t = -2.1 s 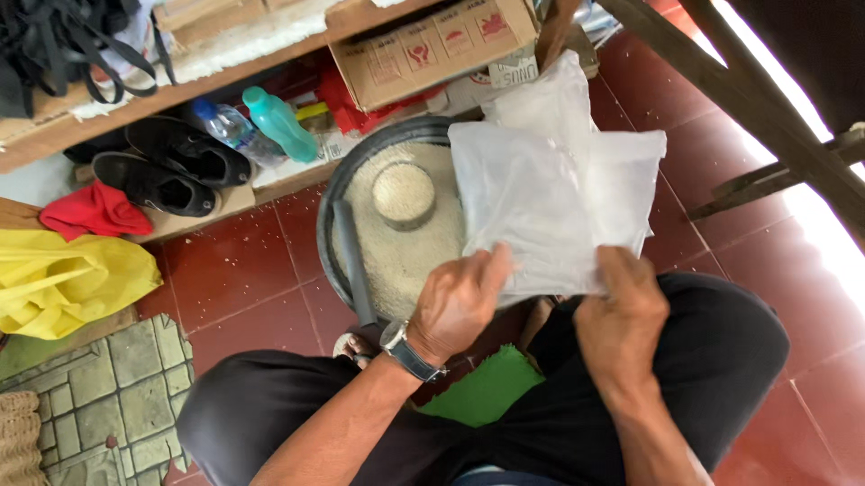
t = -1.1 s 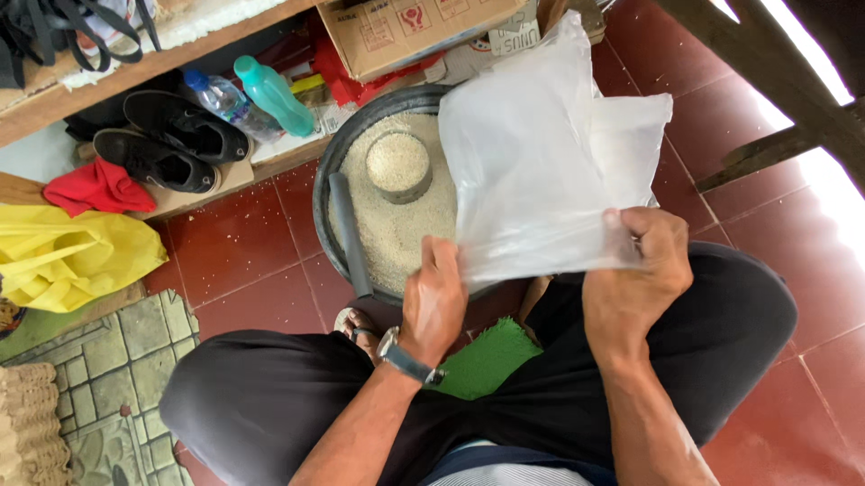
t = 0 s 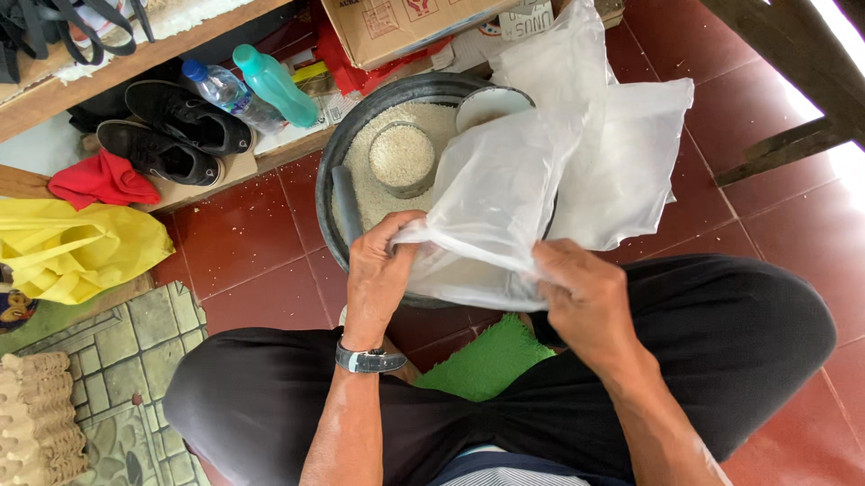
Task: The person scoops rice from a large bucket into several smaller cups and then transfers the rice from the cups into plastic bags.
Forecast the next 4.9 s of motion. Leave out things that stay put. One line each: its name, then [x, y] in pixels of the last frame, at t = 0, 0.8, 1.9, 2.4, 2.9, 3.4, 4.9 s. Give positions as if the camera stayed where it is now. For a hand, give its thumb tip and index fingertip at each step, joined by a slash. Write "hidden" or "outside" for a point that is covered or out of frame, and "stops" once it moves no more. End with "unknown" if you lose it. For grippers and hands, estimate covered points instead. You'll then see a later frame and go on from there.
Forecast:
translucent plastic bag: [493, 209] [506, 241] [522, 250] [524, 234] [539, 185] [503, 123] [374, 66]
left hand: [419, 232]/[431, 219] [452, 231]/[463, 243] [436, 199]/[474, 201] [447, 207]/[472, 205] [475, 234]/[462, 186] [406, 217]/[416, 200] [335, 153]/[330, 150]
right hand: [528, 272]/[520, 253] [562, 246]/[563, 225] [601, 245]/[624, 199] [630, 226]/[601, 179] [583, 220]/[592, 173] [602, 214]/[606, 166] [452, 110]/[458, 87]

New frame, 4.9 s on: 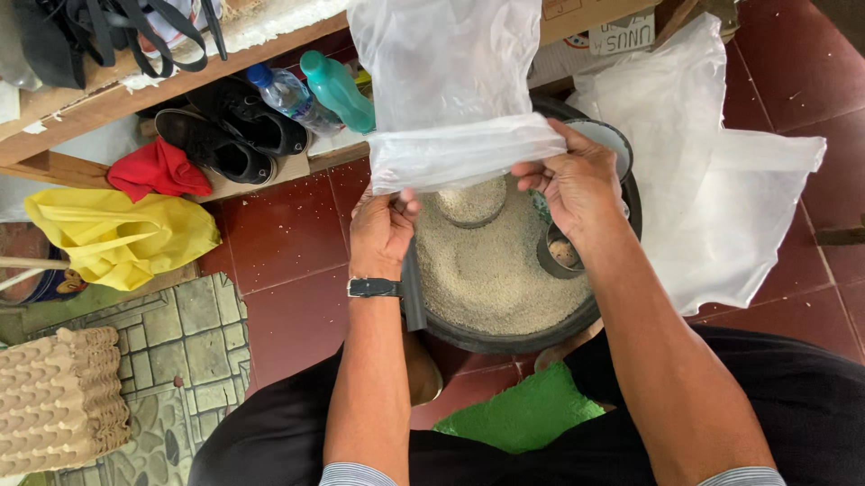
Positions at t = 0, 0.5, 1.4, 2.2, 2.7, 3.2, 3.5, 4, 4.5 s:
translucent plastic bag: [453, 92] [408, 161] [430, 102] [483, 107] [471, 114] [492, 121] [470, 157] [471, 164] [483, 171]
large steel measuring cup: [472, 203] [472, 203] [472, 203] [472, 201] [470, 200] [517, 245] [530, 259] [546, 240] [552, 230]
left hand: [398, 178]/[393, 175] [352, 232]/[348, 230] [375, 171]/[370, 161] [435, 159]/[443, 170] [433, 183]/[432, 177] [467, 222]/[464, 211] [457, 198]/[461, 194] [446, 190]/[467, 201] [456, 211]/[481, 199]
right hand: [534, 149]/[544, 122] [484, 205]/[482, 186] [495, 129]/[500, 119] [508, 186]/[498, 174] [501, 170]/[505, 154] [564, 200]/[548, 188] [576, 176]/[559, 182] [572, 151]/[574, 173] [562, 141]/[561, 164]

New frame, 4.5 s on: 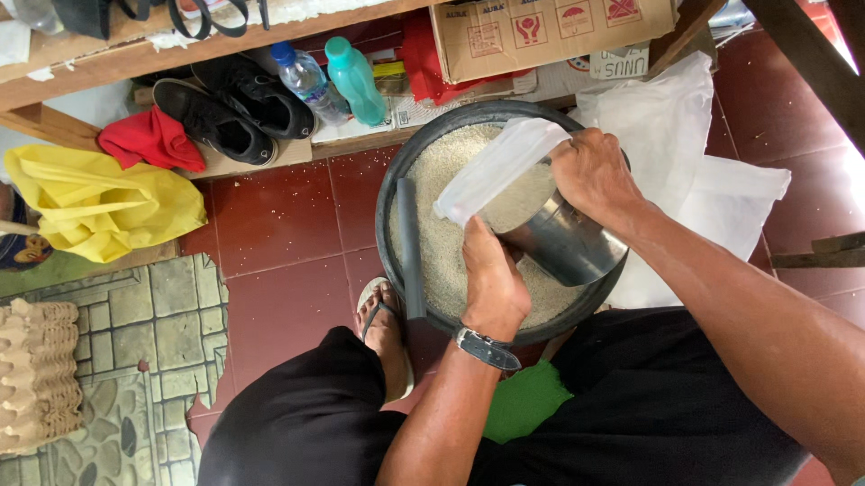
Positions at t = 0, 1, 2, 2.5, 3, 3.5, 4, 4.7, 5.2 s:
translucent plastic bag: [497, 169] [490, 168] [489, 171] [492, 148] [475, 143] [487, 151] [485, 143] [476, 142] [480, 149]
large steel measuring cup: [557, 229] [541, 222] [546, 221] [541, 204] [527, 180] [543, 166] [547, 159] [557, 143] [559, 145]
left hand: [476, 201]/[495, 194] [470, 206]/[497, 218] [488, 194]/[496, 216] [491, 178]/[495, 199] [486, 174]/[505, 184] [506, 189]/[528, 188] [492, 177]/[523, 174] [463, 183]/[503, 204] [450, 125]/[445, 146]
right hand: [571, 149]/[565, 171] [548, 143]/[556, 151] [547, 149]/[553, 168] [537, 154]/[586, 166] [500, 149]/[572, 147] [506, 161]/[576, 141] [528, 141]/[594, 123] [517, 149]/[571, 132] [519, 147]/[571, 131]

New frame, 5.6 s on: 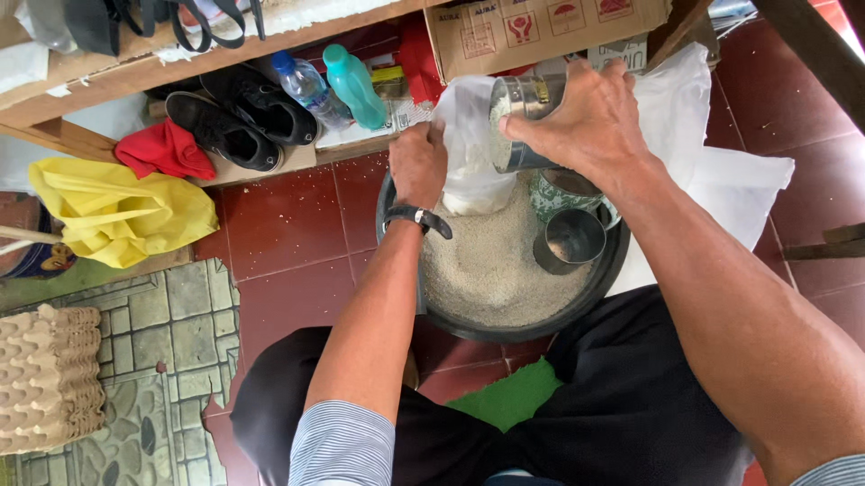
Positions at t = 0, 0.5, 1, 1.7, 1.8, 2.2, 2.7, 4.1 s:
large steel measuring cup: [531, 121] [520, 111] [527, 111] [525, 97] [524, 95] [529, 95] [531, 93] [533, 85]
left hand: [439, 122]/[434, 145] [453, 135]/[439, 125] [447, 152]/[447, 132] [433, 132]/[421, 116] [432, 131]/[415, 117] [503, 202]/[492, 166] [486, 196]/[490, 196] [431, 154]/[420, 113]
right hand: [504, 130]/[563, 104] [491, 121]/[551, 87] [501, 122]/[560, 89] [500, 107]/[560, 72] [499, 104]/[560, 56] [506, 109]/[565, 76] [504, 115]/[563, 67] [509, 107]/[574, 64]

